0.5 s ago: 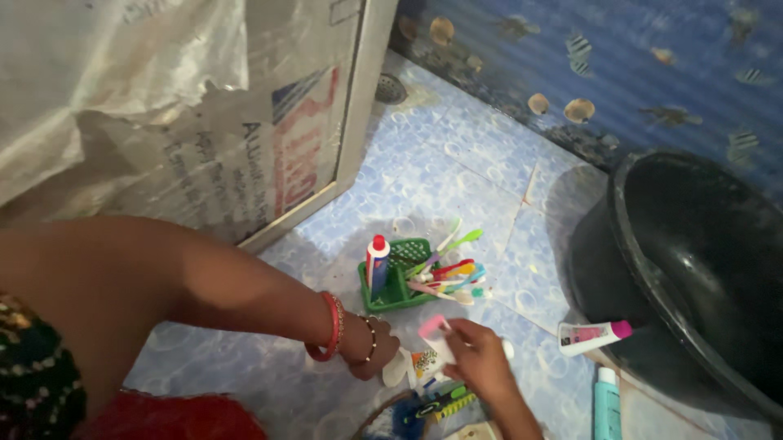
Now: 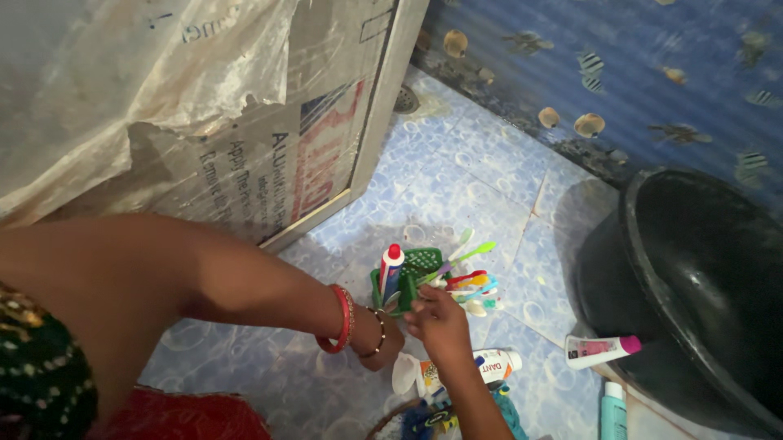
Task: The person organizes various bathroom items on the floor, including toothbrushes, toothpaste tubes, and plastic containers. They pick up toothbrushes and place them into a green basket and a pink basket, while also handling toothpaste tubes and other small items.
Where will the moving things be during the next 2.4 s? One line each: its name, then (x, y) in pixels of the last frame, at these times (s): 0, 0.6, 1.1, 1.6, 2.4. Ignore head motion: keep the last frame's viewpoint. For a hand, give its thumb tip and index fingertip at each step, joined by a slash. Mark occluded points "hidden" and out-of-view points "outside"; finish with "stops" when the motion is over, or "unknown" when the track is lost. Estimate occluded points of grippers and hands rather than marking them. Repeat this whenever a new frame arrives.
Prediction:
pink tongue cleaner: (428, 288) (444, 280) stops
green and black toothbrush: (438, 412) (458, 413) outside outside outside
blue and white toothbrush: hidden (459, 376) (459, 374) (458, 375) (479, 369)
left hand: (369, 354)/(368, 350) (419, 381)/(424, 373) (432, 413)/(426, 395) (429, 400)/(436, 399) (500, 370)/(489, 359)
right hand: (419, 310)/(420, 292) (484, 418)/(469, 393) (494, 431)/(478, 423) (476, 416)/(493, 399) (479, 412)/(494, 397)

